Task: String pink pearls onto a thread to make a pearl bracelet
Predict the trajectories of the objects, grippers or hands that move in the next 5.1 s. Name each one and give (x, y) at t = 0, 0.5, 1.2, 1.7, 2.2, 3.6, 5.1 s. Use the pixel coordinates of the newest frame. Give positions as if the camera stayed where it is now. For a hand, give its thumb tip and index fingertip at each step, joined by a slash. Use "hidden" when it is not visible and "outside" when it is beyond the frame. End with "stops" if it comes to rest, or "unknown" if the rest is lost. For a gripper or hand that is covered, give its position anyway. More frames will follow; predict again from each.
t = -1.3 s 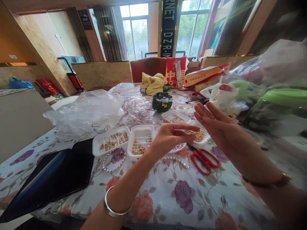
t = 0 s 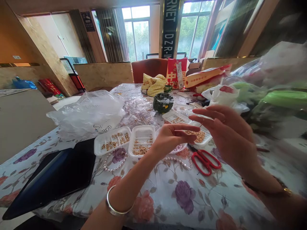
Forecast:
pink pearl strand on thread: (177, 160) (177, 161) (176, 159) (174, 159) (167, 160) (166, 161) (170, 158)
left hand: (198, 138)/(201, 129) (198, 136)/(199, 128) (198, 134)/(195, 128) (196, 133)/(194, 125) (193, 129)/(192, 124) (190, 128)/(187, 124) (180, 139)/(185, 136)
right hand: (214, 120)/(211, 110) (214, 113)/(208, 113) (204, 116)/(198, 119) (201, 120)/(199, 125) (210, 114)/(208, 121) (214, 112)/(206, 117) (192, 126)/(192, 134)

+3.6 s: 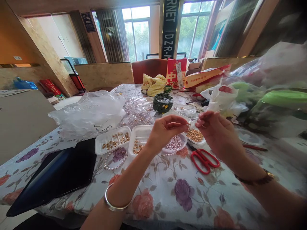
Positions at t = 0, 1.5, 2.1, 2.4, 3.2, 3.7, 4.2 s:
left hand: (189, 127)/(186, 123) (179, 138)/(184, 135) (178, 141)/(179, 139) (179, 142)/(180, 140) (181, 143)/(180, 140) (182, 143)/(179, 141) (182, 145)/(181, 142)
right hand: (212, 112)/(204, 117) (191, 125)/(191, 133) (186, 133)/(187, 141) (186, 138)/(185, 141) (185, 141)/(184, 141) (188, 142)/(185, 144) (192, 145)/(185, 145)

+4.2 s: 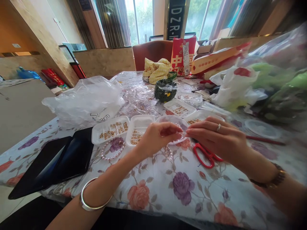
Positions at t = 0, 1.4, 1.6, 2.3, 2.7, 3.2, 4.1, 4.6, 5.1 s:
left hand: (183, 136)/(182, 133) (184, 140)/(185, 136) (184, 140)/(185, 135) (184, 140)/(185, 136) (184, 140)/(185, 136) (185, 141)/(185, 136) (184, 141)/(185, 136) (185, 140)/(185, 133) (187, 142)/(185, 131)

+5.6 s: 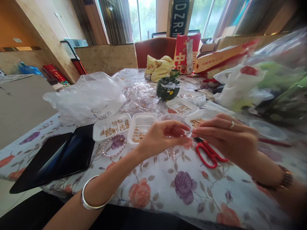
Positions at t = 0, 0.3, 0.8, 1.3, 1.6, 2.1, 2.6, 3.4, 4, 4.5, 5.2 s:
left hand: (190, 141)/(190, 131) (190, 139)/(191, 131) (190, 142)/(192, 129) (192, 140)/(192, 128) (191, 139)/(189, 128) (188, 133)/(186, 121) (188, 132)/(185, 121) (189, 138)/(192, 130) stops
right hand: (199, 133)/(195, 135) (200, 134)/(192, 136) (199, 134)/(189, 136) (199, 136)/(187, 138) (196, 136)/(187, 134) (200, 122)/(192, 124) (193, 126)/(188, 129) (196, 131)/(200, 138) (197, 132)/(204, 141) (197, 136)/(206, 144) (195, 137)/(203, 144)

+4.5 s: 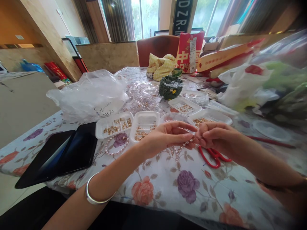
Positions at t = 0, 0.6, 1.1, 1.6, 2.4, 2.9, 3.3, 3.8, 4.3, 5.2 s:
left hand: (193, 136)/(197, 131) (193, 136)/(197, 131) (194, 139)/(197, 133) (195, 141)/(199, 134) (194, 137)/(195, 131) (193, 134)/(192, 126) (193, 133)/(191, 126) (194, 131)/(192, 127) stops
right hand: (201, 135)/(211, 143) (199, 136)/(208, 143) (198, 137)/(203, 143) (196, 139)/(201, 146) (197, 131)/(195, 137) (198, 127)/(192, 137) (197, 127)/(190, 128) (199, 127)/(194, 130) (199, 127)/(197, 130) (198, 126)/(197, 129)

